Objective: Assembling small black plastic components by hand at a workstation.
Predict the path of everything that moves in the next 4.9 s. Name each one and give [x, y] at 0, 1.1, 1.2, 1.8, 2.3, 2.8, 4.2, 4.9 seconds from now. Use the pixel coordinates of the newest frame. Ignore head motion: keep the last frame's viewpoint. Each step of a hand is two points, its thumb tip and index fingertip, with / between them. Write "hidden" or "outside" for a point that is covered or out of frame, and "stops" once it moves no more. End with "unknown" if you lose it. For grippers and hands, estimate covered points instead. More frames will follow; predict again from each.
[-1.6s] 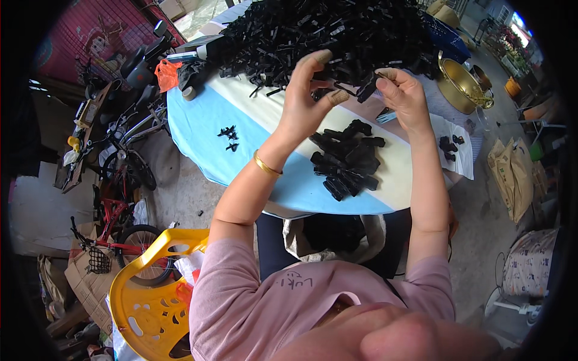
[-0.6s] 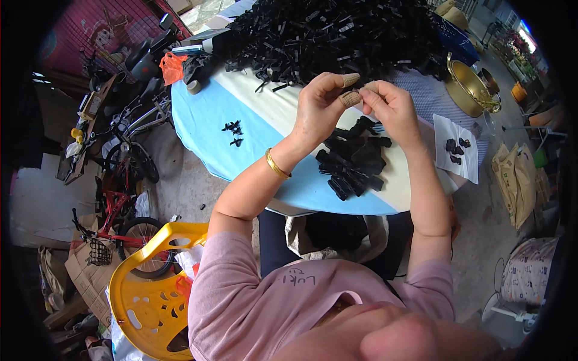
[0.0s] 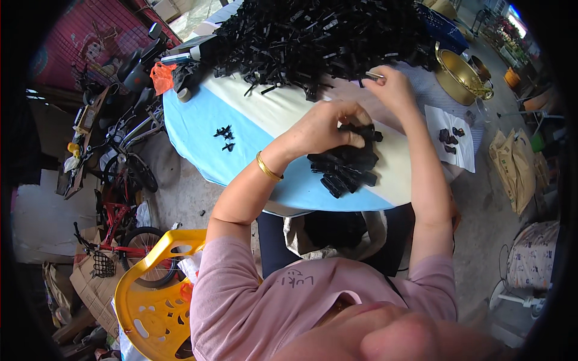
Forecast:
black plastic clip with strap: hidden [331, 84] [332, 86] [325, 93] [347, 96] [352, 103] [332, 94] hidden
thin metal hand tool: [373, 77] [341, 83] [341, 84] [341, 88] [362, 85] [366, 93] hidden [347, 88]
left hand: [362, 143]/[364, 121] [344, 92]/[332, 74] [345, 95]/[334, 77] [345, 94]/[337, 79] [349, 104]/[346, 65] [348, 109]/[349, 104] [347, 100]/[342, 89] [285, 75]/[289, 62]
right hand: [365, 82]/[372, 76] [347, 83]/[340, 82] [345, 87]/[338, 86] [346, 88]/[339, 90] [350, 93]/[352, 86] [358, 100]/[352, 94] [351, 92]/[349, 100] [352, 87]/[351, 92]

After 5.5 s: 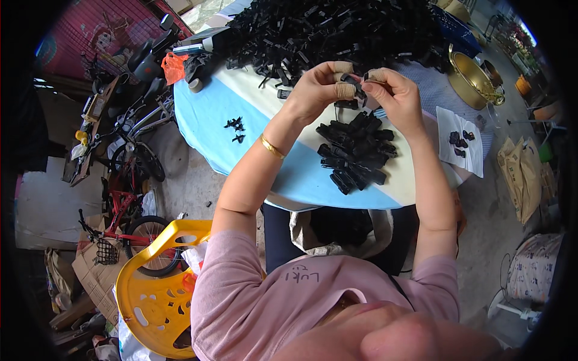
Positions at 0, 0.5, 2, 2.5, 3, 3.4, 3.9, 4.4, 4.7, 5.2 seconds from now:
black plastic clip with strap: [354, 87] [356, 77] [373, 87] [362, 91] [350, 83] [352, 85] hidden hidden hidden hidden
black plastic clip with strap: hidden hidden hidden hidden hidden hidden [348, 94] [342, 93] [341, 79] [348, 86]
thin metal hand tool: [371, 82] hidden [386, 73] [373, 84] [367, 85] [363, 86] stops
left hand: [350, 90]/[354, 70] [360, 93]/[355, 60] [360, 97]/[357, 67] [361, 99]/[359, 96] [358, 90]/[356, 76] [357, 93]/[351, 77] [353, 97]/[347, 85] [338, 80]/[355, 81] [350, 89]/[343, 70] [356, 93]/[346, 79]
right hand: [362, 88]/[364, 83] [361, 84]/[363, 84] [384, 78]/[378, 71] [372, 87]/[364, 81] [365, 85]/[363, 89] [366, 88]/[364, 90] [358, 99]/[357, 88] [361, 92]/[353, 73] [367, 81]/[361, 74] [358, 87]/[354, 92]

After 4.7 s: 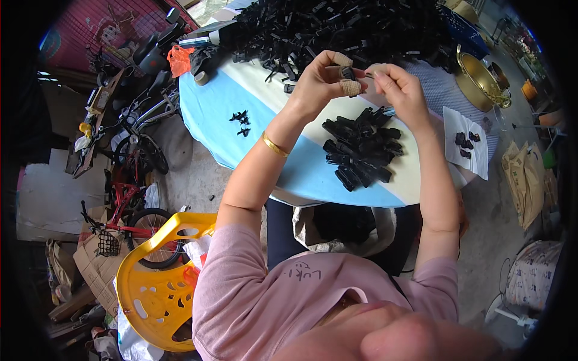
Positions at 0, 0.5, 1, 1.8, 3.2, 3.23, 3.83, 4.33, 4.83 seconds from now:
black plastic clip with strap: [349, 75] [355, 82] [362, 84] [369, 78] hidden hidden hidden hidden hidden
black plastic clip with strap: hidden hidden hidden hidden [347, 85] [347, 86] [363, 74] [361, 72] [359, 79]
thin metal hand tool: [368, 75] [370, 78] [372, 82] [377, 71] [367, 75] [365, 76] [378, 82] [374, 75] [377, 76]
left hand: [358, 84]/[351, 65] [364, 89]/[354, 75] [371, 96]/[364, 53] [364, 87]/[361, 79] [342, 89]/[341, 77] [342, 89]/[343, 77] [359, 73]/[360, 58] [366, 89]/[357, 58] [367, 85]/[358, 72]
right hand: [375, 77]/[369, 70] [366, 84]/[362, 88] [364, 86]/[364, 77] [380, 75]/[373, 68] [372, 80]/[369, 79] [371, 81]/[368, 79] [364, 89]/[367, 84] [377, 75]/[373, 79] [370, 80]/[365, 84]

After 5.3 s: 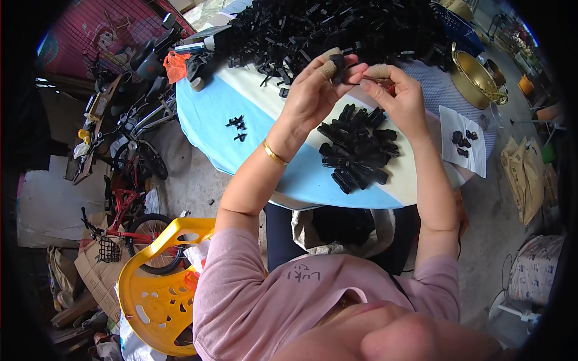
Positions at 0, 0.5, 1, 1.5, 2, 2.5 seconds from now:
black plastic clip with strap: [337, 69] [359, 84] [351, 80] [347, 87] hidden hidden
left hand: [332, 60]/[341, 52] [369, 96]/[367, 72] [364, 89]/[356, 73] [362, 92]/[356, 79] [352, 95]/[346, 74] [340, 85]/[340, 72]
right hand: [366, 83]/[367, 72] [366, 83]/[371, 76] [366, 83]/[359, 86] [364, 87]/[356, 86] [383, 75]/[377, 76] [362, 83]/[361, 80]

